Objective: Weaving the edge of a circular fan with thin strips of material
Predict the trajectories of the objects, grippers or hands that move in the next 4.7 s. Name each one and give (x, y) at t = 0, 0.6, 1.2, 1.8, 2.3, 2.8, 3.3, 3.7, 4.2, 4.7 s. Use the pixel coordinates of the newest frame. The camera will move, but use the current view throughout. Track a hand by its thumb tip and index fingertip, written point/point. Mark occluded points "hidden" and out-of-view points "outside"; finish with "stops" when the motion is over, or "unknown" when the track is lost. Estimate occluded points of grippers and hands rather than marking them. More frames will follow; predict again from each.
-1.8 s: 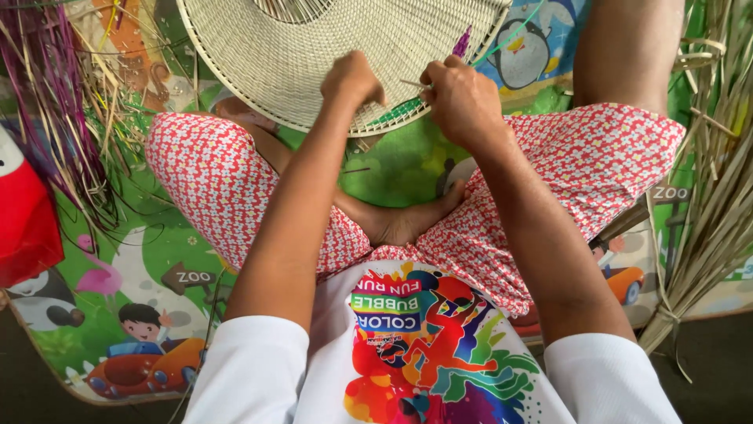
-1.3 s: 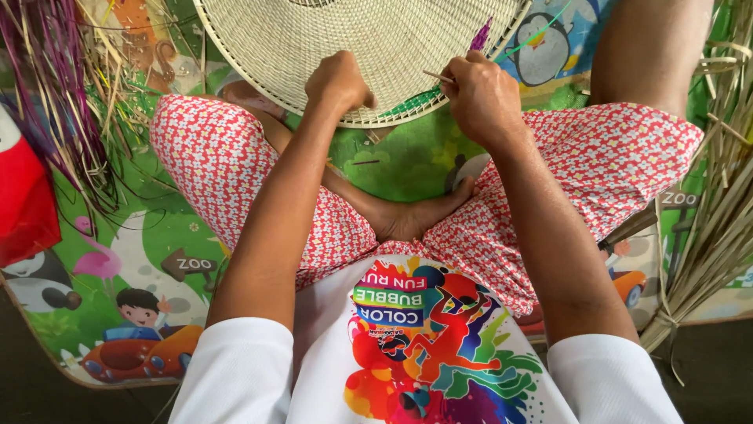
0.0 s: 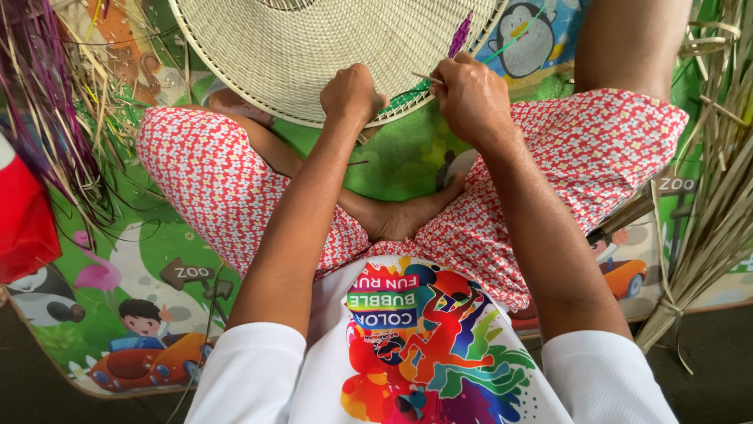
long green strip: (512, 41) (501, 63) (496, 60) (415, 102) (305, 56) (369, 20) (312, 12) (251, 24) (296, 13) (278, 46)
thin wooden weaving stick: (427, 78) (430, 85) (423, 99) (445, 120) (569, 56) (504, 87) (501, 88) (487, 92) (471, 97) (455, 102)
knife with brown handle: (368, 134) (368, 134) (368, 134) (368, 134) (368, 134) (369, 132) (400, 128) (423, 174) (401, 182) (401, 182)
left hand: (387, 99)/(366, 97) (369, 107)/(371, 107) (369, 100)/(371, 103) (404, 88)/(408, 67) (55, 59)/(73, 63) (364, 177)/(362, 142) (386, 148)/(383, 142) (406, 152)/(405, 129) (283, 101)/(281, 109) (312, 116)/(315, 115)
right hand: (432, 84)/(439, 84) (431, 87)/(442, 94) (429, 96)/(436, 103) (434, 127)/(451, 135) (524, 65)/(531, 71) (471, 84)/(484, 109) (472, 91)/(469, 100) (413, 130)/(425, 126) (439, 89)/(438, 100) (456, 92)/(466, 96)

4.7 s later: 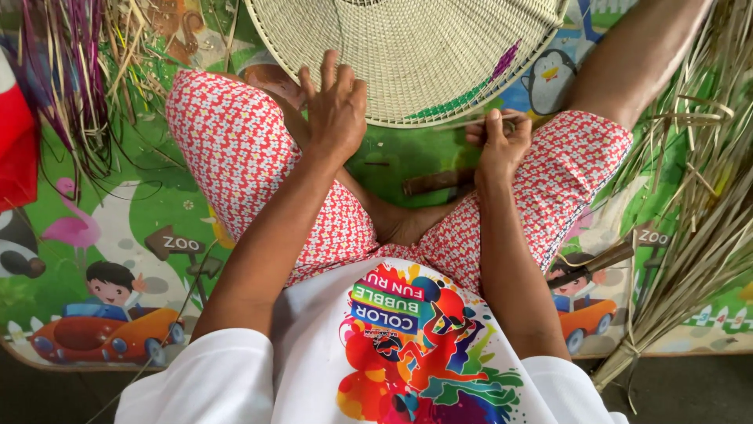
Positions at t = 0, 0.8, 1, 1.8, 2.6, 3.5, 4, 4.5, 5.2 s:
long green strip: (339, 29) (306, 63) (305, 61) (306, 65) (324, 66) (326, 71) (316, 96) (306, 91) (307, 97)
thin wooden weaving stick: (492, 119) (446, 108) (441, 112) (439, 112) (440, 122) (407, 146) (425, 147) (461, 106) (465, 103)
left hand: (353, 104)/(357, 103) (372, 116)/(370, 118) (370, 112)/(367, 116) (376, 111)/(368, 111) (371, 117)/(362, 116) (376, 115)/(371, 116) (424, 121)/(424, 116) (402, 106)/(399, 103) (397, 118)/(395, 116)
right hand: (495, 110)/(503, 115) (453, 94)/(456, 92) (451, 99)/(453, 97) (458, 100)/(461, 98) (464, 106)/(466, 101) (410, 121)/(413, 120) (432, 111)/(434, 115) (475, 87)/(480, 91) (467, 86)/(475, 85)

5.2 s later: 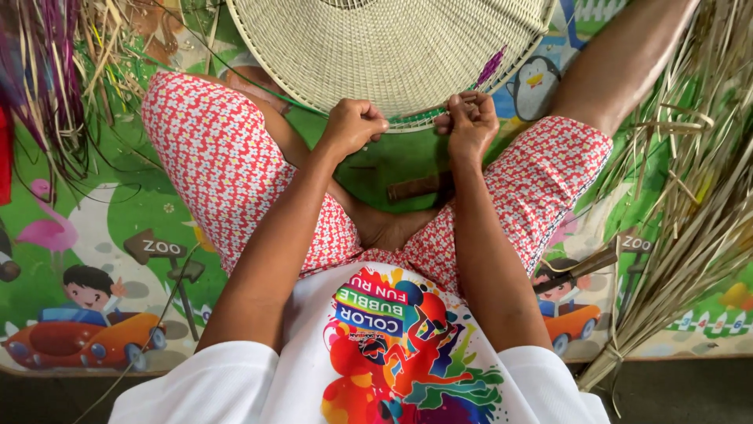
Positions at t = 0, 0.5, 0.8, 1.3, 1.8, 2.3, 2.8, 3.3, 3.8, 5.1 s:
long green strip: (294, 102) (291, 102) (294, 103) (290, 101) (290, 103) (293, 103) (297, 106) (304, 108) (298, 108) (305, 116)
thin wooden weaving stick: (453, 111) (452, 111) (445, 113) (442, 115) (441, 114) (462, 110) (450, 136) (435, 123) hidden (469, 102)
left hand: (385, 125)/(384, 123) (383, 123)/(382, 126) (380, 124)/(378, 124) (371, 122)/(367, 123) (371, 123)/(366, 126) (371, 123)/(370, 126) (375, 122)/(370, 126) (382, 121)/(379, 122) (369, 129)/(367, 120) (393, 115)/(389, 121)
right hand: (455, 94)/(463, 93) (452, 95)/(459, 92) (451, 103)/(459, 102) (450, 100)/(456, 99) (451, 98)/(456, 98) (489, 101)/(495, 98) (468, 102)/(466, 101) (423, 122)/(426, 121) (426, 111)/(433, 120) (468, 93)/(470, 94)

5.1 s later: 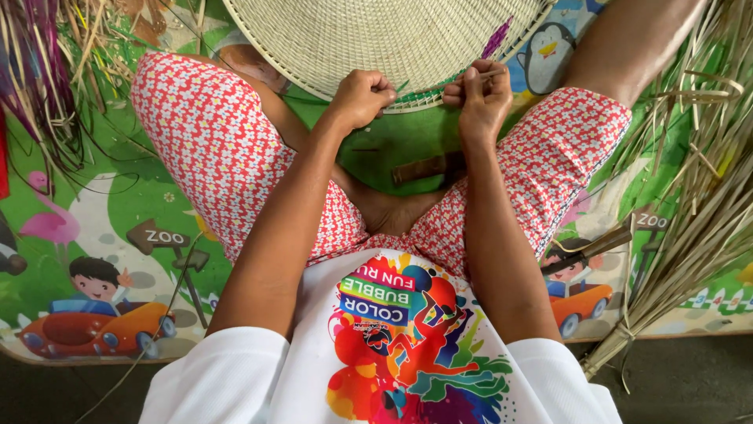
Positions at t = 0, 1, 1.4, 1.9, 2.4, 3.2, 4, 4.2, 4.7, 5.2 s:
long green strip: (300, 99) (301, 100) (301, 100) (302, 102) (305, 105) (306, 104) (414, 93) (412, 94) (395, 101) (397, 103)
thin wooden weaving stick: (473, 78) (472, 72) (472, 71) (471, 69) (474, 69) (481, 74) (508, 63) (514, 60) (486, 73) (459, 84)
left hand: (393, 95)/(388, 101) (391, 106)/(386, 112) (388, 110)/(368, 109) (393, 105)/(379, 112) (379, 100)/(369, 102) (398, 97)/(383, 106) (392, 113)/(390, 95) (387, 104)/(389, 102) (385, 147)/(390, 109) (384, 155)/(387, 113)
right hand: (472, 68)/(475, 69) (466, 63)/(469, 64) (463, 64)/(467, 66) (463, 64)/(480, 64) (463, 62)/(472, 65) (480, 68)/(476, 64) (477, 70)/(476, 73) (496, 56)/(499, 57) (480, 67)/(478, 74) (432, 79)/(438, 79)

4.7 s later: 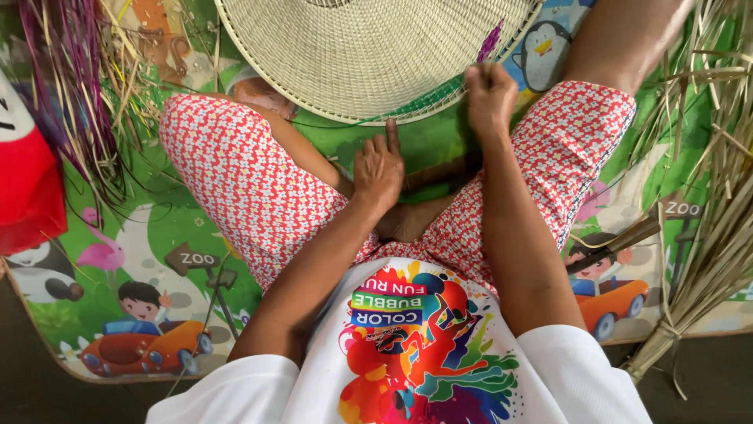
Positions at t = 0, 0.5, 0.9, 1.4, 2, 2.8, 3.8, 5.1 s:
long green strip: (394, 112) (396, 113) (410, 109) (431, 102) (482, 63) (497, 60) (508, 61) (514, 60)
thin wooden weaving stick: (480, 75) (454, 89) (460, 88) (474, 85) (447, 91) (453, 92) (456, 87) (456, 85)
left hand: (390, 157)/(390, 120) (388, 164)/(388, 124) (388, 171)/(387, 124) (387, 174)/(386, 124) (384, 170)/(382, 127) (386, 171)/(385, 125) stops
right hand: (473, 70)/(471, 77) (427, 87)/(433, 86) (439, 83)/(447, 95) (461, 79)/(461, 84) (432, 91)/(439, 95) (432, 90)/(443, 96) (448, 88)/(457, 93) (448, 87)/(457, 93)

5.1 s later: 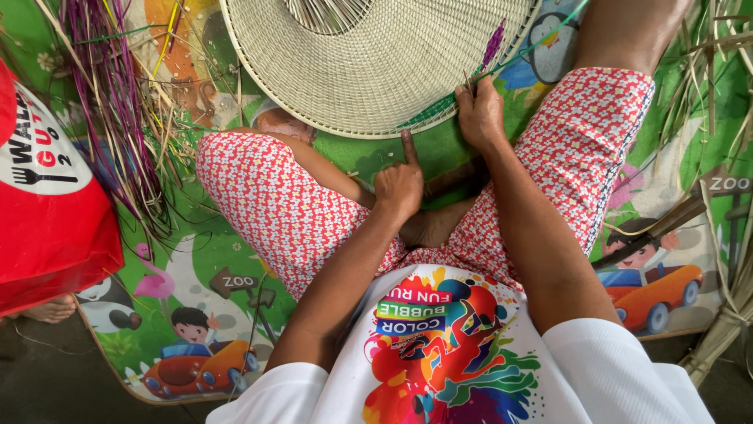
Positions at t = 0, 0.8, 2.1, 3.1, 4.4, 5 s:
round woven straw fan: (376, 59) (368, 52) (364, 62) (355, 63) (360, 63) (361, 67)
long green strip: (524, 52) (475, 63) (475, 63) (475, 63) (528, 47) (442, 109)
thin wooden weaving stick: (468, 85) (497, 106) (497, 83) (506, 110) (507, 120) (507, 120)
knife with brown handle: (449, 179) (408, 139) hidden (393, 155) (393, 155) hidden
left hand: (410, 180)/(403, 132) (406, 151)/(388, 142) (395, 118)/(391, 120) (392, 116)/(393, 120) (387, 119)/(391, 127) (394, 116)/(387, 117)
right hand: (460, 88)/(469, 92) (484, 64)/(496, 81) (467, 87)/(480, 96) (509, 113)/(510, 108) (445, 95)/(446, 98) (428, 169)/(428, 170)

